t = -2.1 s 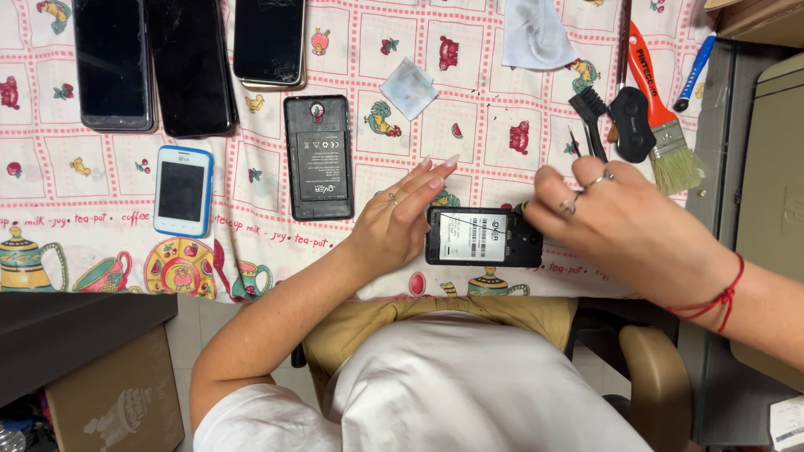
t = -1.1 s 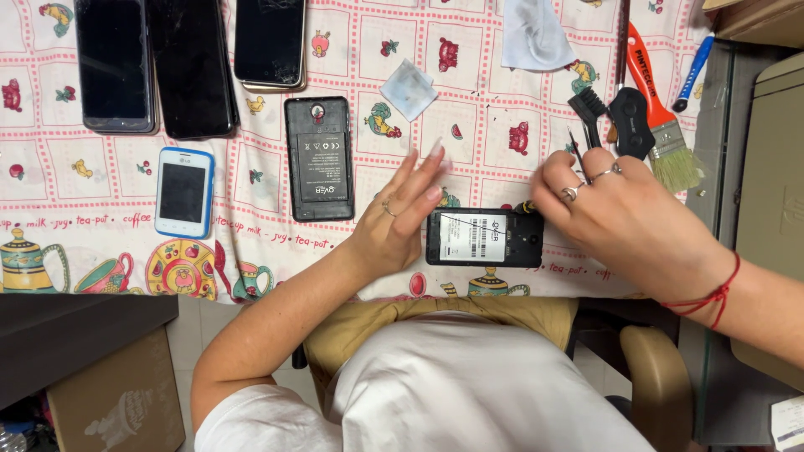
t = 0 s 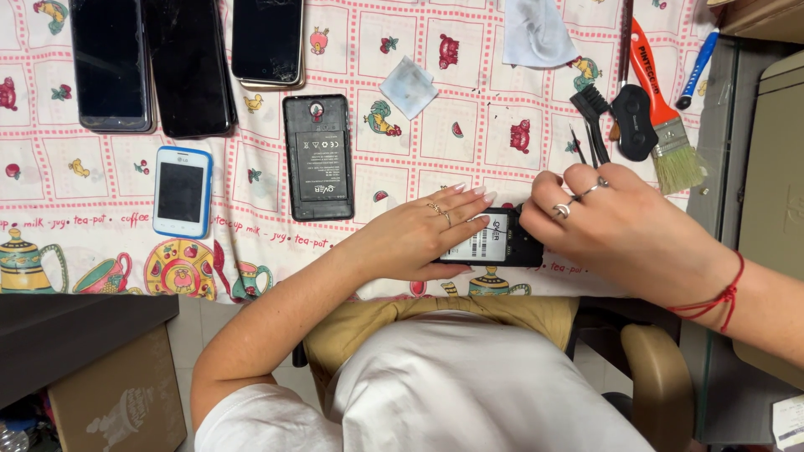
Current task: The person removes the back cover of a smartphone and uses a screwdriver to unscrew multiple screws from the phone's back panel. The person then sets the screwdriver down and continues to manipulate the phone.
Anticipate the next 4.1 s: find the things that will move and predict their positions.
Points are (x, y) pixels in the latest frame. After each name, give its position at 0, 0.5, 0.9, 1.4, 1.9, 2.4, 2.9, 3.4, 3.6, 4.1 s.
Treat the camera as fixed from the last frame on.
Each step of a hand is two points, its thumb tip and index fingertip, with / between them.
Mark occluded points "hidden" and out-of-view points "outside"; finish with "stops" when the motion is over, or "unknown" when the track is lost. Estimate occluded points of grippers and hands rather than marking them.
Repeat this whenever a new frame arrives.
black and yellow screwdriver: hidden hidden hidden hidden (525, 205) (540, 204) (545, 204) (542, 201) (552, 200) (537, 204)
right hand: (569, 202)/(558, 208) (565, 201)/(561, 214) (565, 202)/(562, 215) (564, 201)/(560, 214) (555, 203)/(557, 211) (548, 217)/(568, 186) (541, 221)/(588, 202) (544, 203)/(580, 203) (581, 198)/(546, 190) (576, 192)/(571, 197)

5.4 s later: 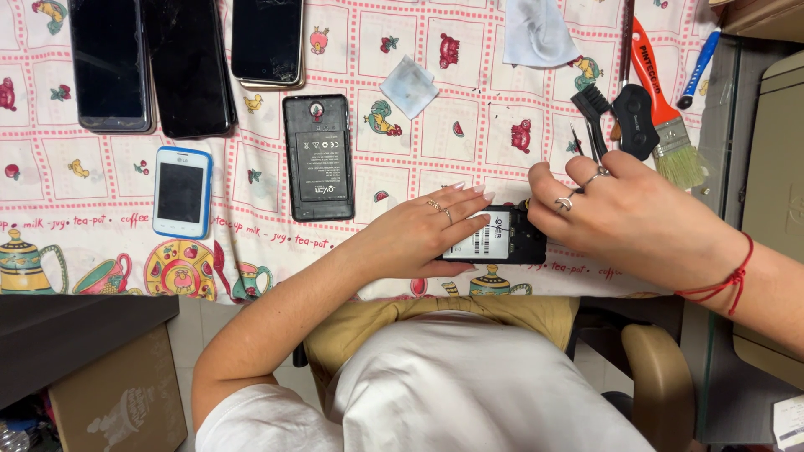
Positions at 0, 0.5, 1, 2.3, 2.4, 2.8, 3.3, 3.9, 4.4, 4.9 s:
black and yellow screwdriver: (528, 203) (533, 204) (548, 201) (540, 200) (538, 201) (540, 199) (540, 201) (541, 200) (557, 203) (549, 195)
right hand: (562, 202)/(557, 203) (575, 195)/(563, 189) (544, 216)/(592, 194) (579, 190)/(577, 202) (579, 191)/(577, 203) (579, 185)/(581, 197) (550, 196)/(584, 202) (551, 194)/(584, 190) (589, 197)/(558, 201) (581, 194)/(534, 183)

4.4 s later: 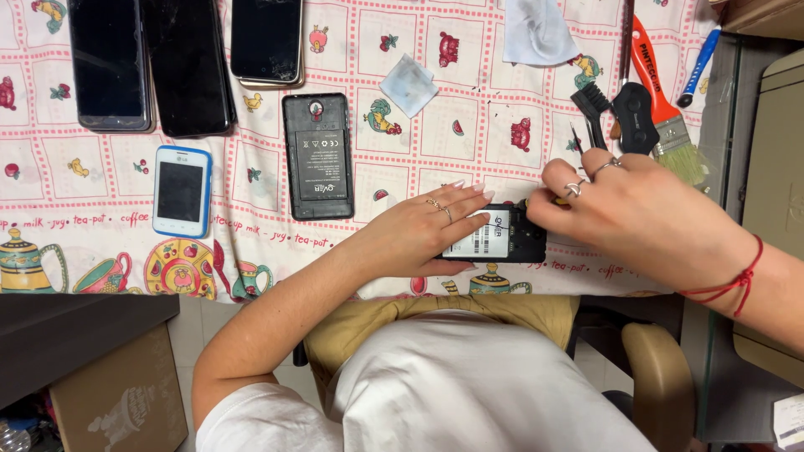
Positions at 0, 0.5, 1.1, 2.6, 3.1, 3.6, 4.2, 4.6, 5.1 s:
black and yellow screwdriver: (557, 201) (549, 194) (536, 199) stops
right hand: (588, 195)/(557, 200) (581, 192)/(533, 182) (576, 194)/(572, 199) (581, 193)/(574, 198) (580, 194)/(572, 197) (582, 193)/(575, 198) (578, 195)/(571, 197) (581, 195)/(574, 197) (584, 190)/(580, 199)

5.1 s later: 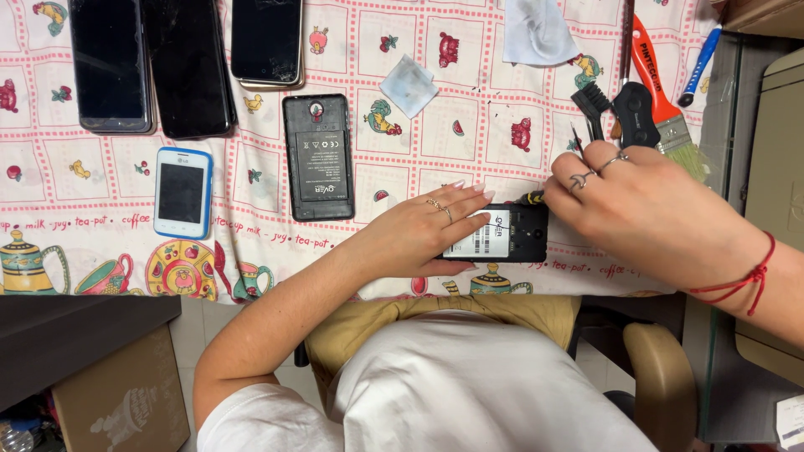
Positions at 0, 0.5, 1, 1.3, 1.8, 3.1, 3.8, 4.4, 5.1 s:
black and yellow screwdriver: (539, 197) (556, 140) (551, 118) (549, 119) (551, 121) (553, 113) (552, 114) (557, 116) (560, 117)
right hand: (583, 190)/(579, 198) (605, 140)/(600, 143) (600, 134)/(584, 118) (596, 140)/(570, 113) (598, 141)/(569, 117) (602, 131)/(576, 108) (601, 133)/(576, 109) (582, 128)/(586, 121) (580, 132)/(579, 119)

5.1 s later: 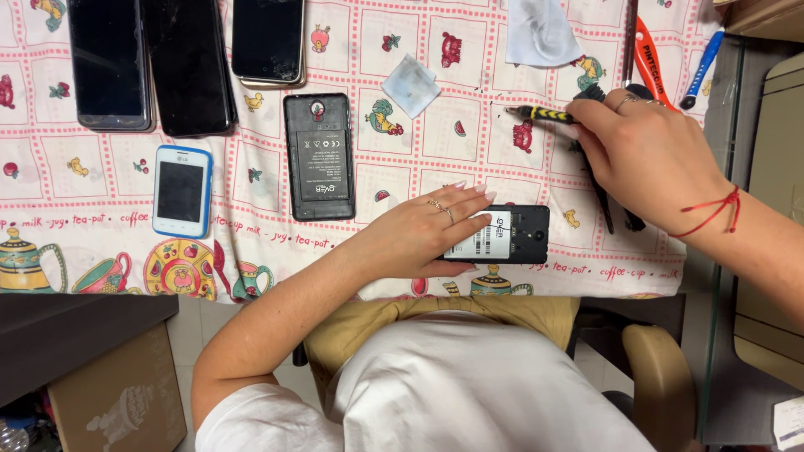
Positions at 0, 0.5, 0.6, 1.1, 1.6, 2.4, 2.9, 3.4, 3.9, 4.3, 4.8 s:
black smartphone with exposed back and white label: (491, 234) (491, 234) (491, 234) (496, 216) (496, 199) (480, 214) (483, 211) stops
black and yellow screwdriver: (560, 116) (566, 111) (566, 111) (546, 147) (536, 167) (572, 173) (574, 195) (546, 229) (545, 233) (538, 238) (537, 236)
left hand: (471, 267)/(485, 220) (472, 268)/(485, 221) (472, 268)/(486, 220) (471, 241)/(482, 199) (452, 205)/(465, 185) (479, 277)/(506, 208) (445, 254)/(485, 199) (464, 249)/(476, 192) (465, 247)/(474, 196) stops
right hand: (581, 132)/(580, 118) (587, 129)/(593, 117) (587, 128)/(591, 115) (551, 162)/(580, 179) (534, 177)/(541, 206) (591, 186)/(588, 164) (570, 199)/(608, 182) (558, 223)/(579, 224) (557, 227)/(582, 233) (561, 236)/(569, 237) (581, 231)/(568, 232)

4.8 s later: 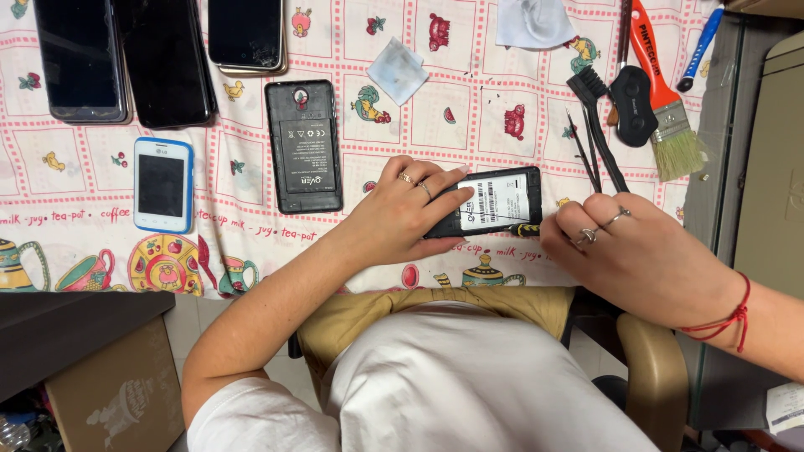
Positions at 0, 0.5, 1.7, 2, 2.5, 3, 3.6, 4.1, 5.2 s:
black smartphone with exposed back and white label: (484, 203) (486, 202) (484, 201) (484, 201) (485, 200) (483, 200) (477, 195) stops
black and yellow screwdriver: (535, 230) (542, 230) (535, 228) (532, 228) (525, 231) (528, 226) (527, 219) (546, 216) (533, 218)
left hand: (461, 241)/(467, 193) (466, 239)/(469, 198) (464, 240)/(467, 199) (463, 239)/(467, 197) (465, 236)/(466, 204) (461, 237)/(472, 193) (461, 232)/(447, 185) (469, 233)/(449, 164) (477, 238)/(452, 174)
right hand: (580, 224)/(566, 225) (584, 224)/(578, 213) (589, 219)/(553, 194) (575, 225)/(566, 229) (567, 240)/(557, 228) (563, 220)/(564, 200) (567, 211)/(565, 206) (548, 228)/(591, 226) (598, 224)/(571, 230)

